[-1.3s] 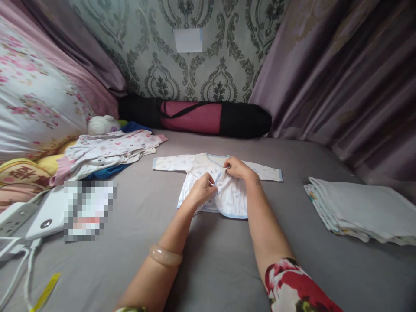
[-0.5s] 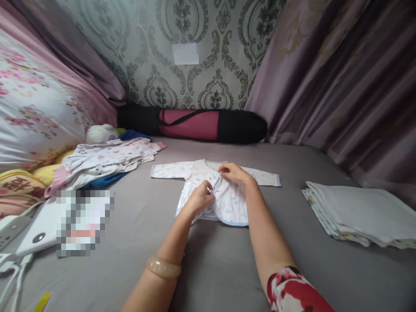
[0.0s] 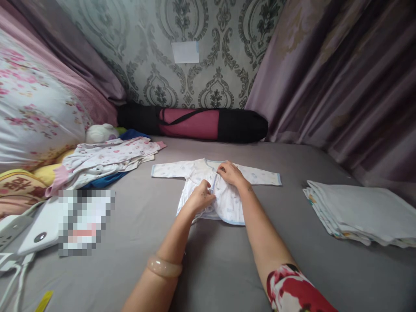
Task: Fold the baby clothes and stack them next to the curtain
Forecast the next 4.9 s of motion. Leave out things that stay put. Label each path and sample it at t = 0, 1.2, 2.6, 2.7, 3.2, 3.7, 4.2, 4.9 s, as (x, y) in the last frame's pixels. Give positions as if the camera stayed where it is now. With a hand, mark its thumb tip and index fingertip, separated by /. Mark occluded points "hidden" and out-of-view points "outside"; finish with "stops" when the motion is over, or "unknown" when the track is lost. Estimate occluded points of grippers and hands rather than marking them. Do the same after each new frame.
left hand: (212, 197)/(212, 188) (216, 202)/(215, 183) (248, 217)/(249, 214) (258, 230)/(255, 224) (253, 223)/(250, 223) (260, 241)/(252, 233) (260, 260)/(252, 241) (233, 227)/(229, 228)
right hand: (219, 171)/(218, 171) (226, 185)/(228, 173) (253, 187)/(248, 185) (251, 185)/(246, 185) (252, 186)/(246, 185) (241, 180)/(237, 177) (221, 170)/(224, 162) (220, 208)/(219, 190)

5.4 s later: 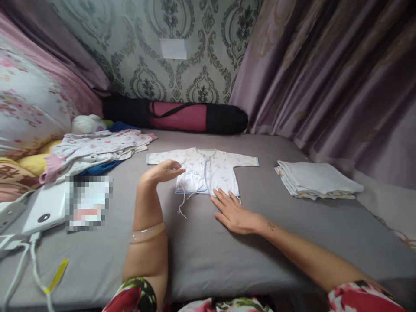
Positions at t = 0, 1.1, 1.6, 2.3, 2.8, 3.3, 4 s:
left hand: (184, 173)/(177, 178) (173, 189)/(171, 189) (170, 181)/(170, 183) (172, 178)/(170, 181) (172, 175)/(170, 180) unknown
right hand: (216, 215)/(210, 198) (176, 176)/(183, 166) (172, 210)/(181, 193) (186, 158)/(189, 150) (178, 209)/(179, 204) (208, 166)/(204, 166) (215, 172)/(210, 166)

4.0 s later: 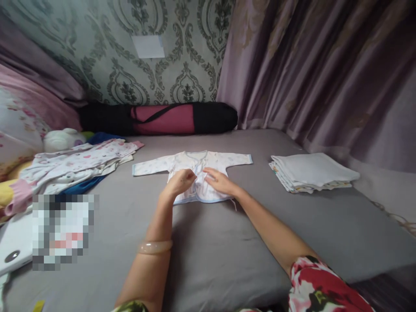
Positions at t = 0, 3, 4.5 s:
left hand: (195, 177)/(193, 183) (226, 166)/(221, 157) (169, 164)/(166, 159)
right hand: (206, 177)/(201, 170) (228, 139)/(226, 141) (208, 155)/(213, 149)

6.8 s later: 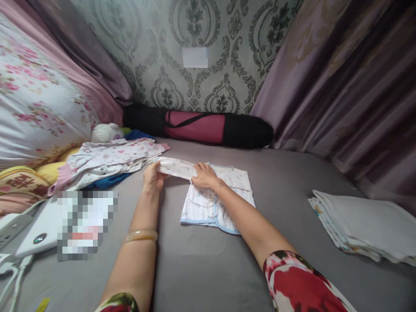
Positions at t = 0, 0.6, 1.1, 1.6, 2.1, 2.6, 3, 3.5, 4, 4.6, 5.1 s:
left hand: (162, 162)/(160, 160) (172, 154)/(171, 155) (194, 153)/(201, 152) (192, 172)/(194, 163) (200, 176)/(201, 165) (200, 177)/(201, 171) (190, 166)/(188, 162) (188, 166)/(188, 163) (184, 166)/(185, 163) stops
right hand: (193, 178)/(194, 167) (219, 170)/(217, 163) (241, 167)/(234, 169) (223, 175)/(227, 170) (229, 173)/(231, 167) (232, 177)/(232, 171) (225, 172)/(223, 166) (213, 179)/(213, 171) (209, 178)/(210, 170) (189, 174)/(195, 165) (196, 174)/(198, 165)

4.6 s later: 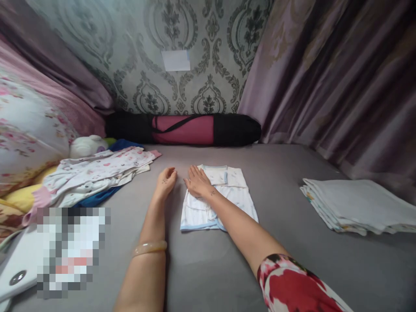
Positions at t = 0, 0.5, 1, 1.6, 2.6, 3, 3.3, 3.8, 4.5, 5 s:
left hand: (176, 171)/(176, 169) (178, 172)/(177, 169) (181, 172)/(180, 169) (188, 174)/(190, 171) (210, 187)/(205, 179) (213, 226)/(211, 204) (185, 232)/(187, 213) (187, 234)/(193, 229) (186, 223)/(193, 218) (189, 202)/(192, 198)
right hand: (183, 179)/(188, 169) (190, 178)/(191, 168) (204, 174)/(207, 165) (222, 172)/(227, 164) (224, 201)/(226, 185) (234, 287)/(222, 251) (262, 233)/(255, 226) (260, 233)/(254, 234) (256, 229)/(250, 223) (254, 206)/(248, 201)

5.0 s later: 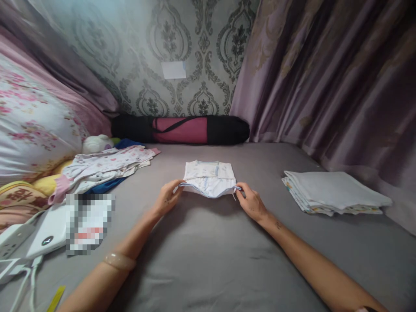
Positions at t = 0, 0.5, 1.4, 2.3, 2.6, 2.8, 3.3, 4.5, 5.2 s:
white baby shirt with blue trim: (209, 179) (210, 172) stops
left hand: (183, 187)/(186, 185) (187, 167)/(190, 164) (188, 164)/(188, 164) (204, 168)/(207, 165) (205, 171)/(207, 166) (203, 171)/(204, 165) (195, 170)/(193, 163) (207, 170)/(206, 163) (202, 168)/(202, 164)
right hand: (237, 191)/(234, 187) (233, 168)/(232, 165) (231, 165)/(232, 162) (213, 165)/(209, 159) (207, 171)/(207, 165) (210, 171)/(208, 165) (223, 170)/(225, 164) (209, 170)/(209, 161) (204, 173)/(204, 166)

